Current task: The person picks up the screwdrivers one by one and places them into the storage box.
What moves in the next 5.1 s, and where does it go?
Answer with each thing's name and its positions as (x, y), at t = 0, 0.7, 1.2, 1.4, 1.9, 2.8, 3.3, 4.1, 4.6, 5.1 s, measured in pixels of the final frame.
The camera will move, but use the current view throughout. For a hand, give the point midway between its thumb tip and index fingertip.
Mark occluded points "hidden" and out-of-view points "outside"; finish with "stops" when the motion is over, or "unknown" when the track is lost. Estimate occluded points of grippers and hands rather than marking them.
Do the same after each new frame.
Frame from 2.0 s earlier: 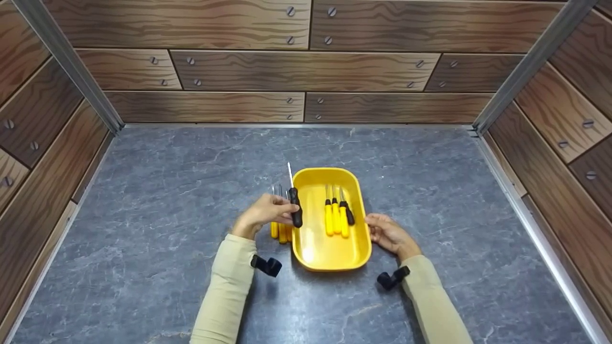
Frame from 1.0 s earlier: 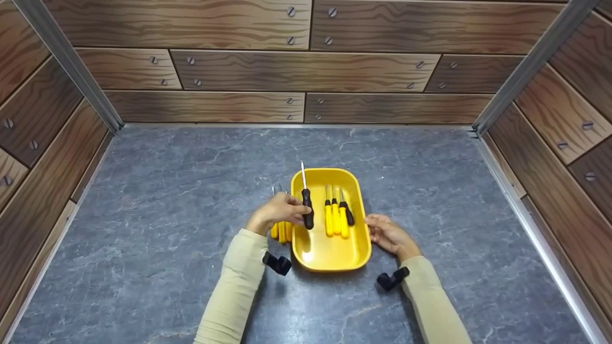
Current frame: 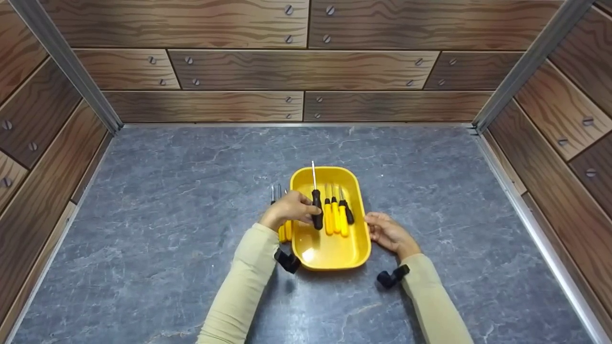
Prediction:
large black-handled screwdriver: (317, 198) (322, 203) (321, 206) (321, 207) (321, 208) stops

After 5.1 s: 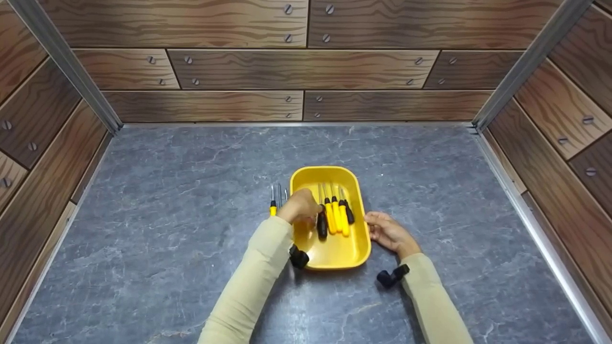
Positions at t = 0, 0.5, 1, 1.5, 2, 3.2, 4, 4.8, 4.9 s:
left hand: (327, 216) (324, 211) (316, 211) (307, 206) (301, 207) (288, 218) (280, 225) (286, 225) (286, 225)

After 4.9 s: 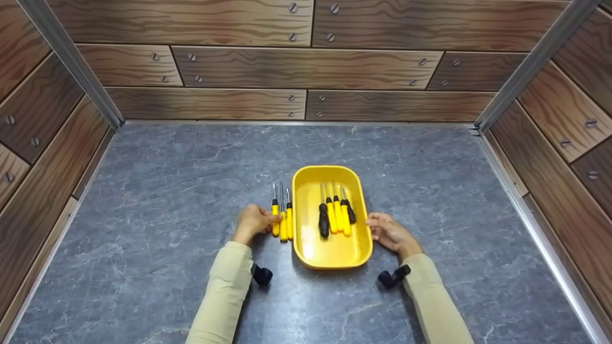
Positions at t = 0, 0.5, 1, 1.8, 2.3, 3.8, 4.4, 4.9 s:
yellow flathead screwdriver with black collar: (275, 209) (275, 210) (272, 210) (271, 210) (269, 208) (276, 202) (278, 198) (281, 196)
left hand: (288, 224) (286, 224) (284, 225) (280, 224) (282, 222) (286, 214) (288, 211) (290, 210)

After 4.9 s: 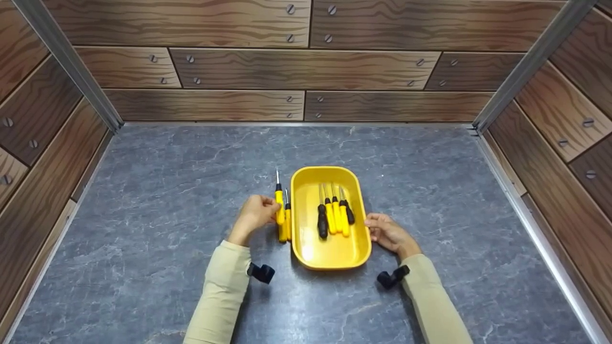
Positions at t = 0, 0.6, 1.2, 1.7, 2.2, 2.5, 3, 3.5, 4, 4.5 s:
yellow flathead screwdriver with black collar: (279, 197) (284, 194) (289, 193) (295, 190) (300, 189) (301, 190) (304, 189) (306, 191) (310, 194) (315, 198)
left hand: (289, 211) (295, 208) (300, 206) (306, 204) (310, 205) (312, 206) (314, 206) (317, 207) (317, 209) (320, 212)

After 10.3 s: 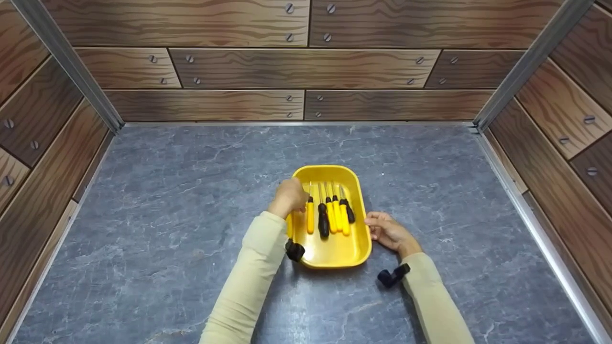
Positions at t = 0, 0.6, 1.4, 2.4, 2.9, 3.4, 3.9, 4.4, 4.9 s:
left hand: (314, 202) (307, 199) (295, 205) (290, 225) (290, 230) (289, 231) (290, 228) (287, 227) (284, 227)

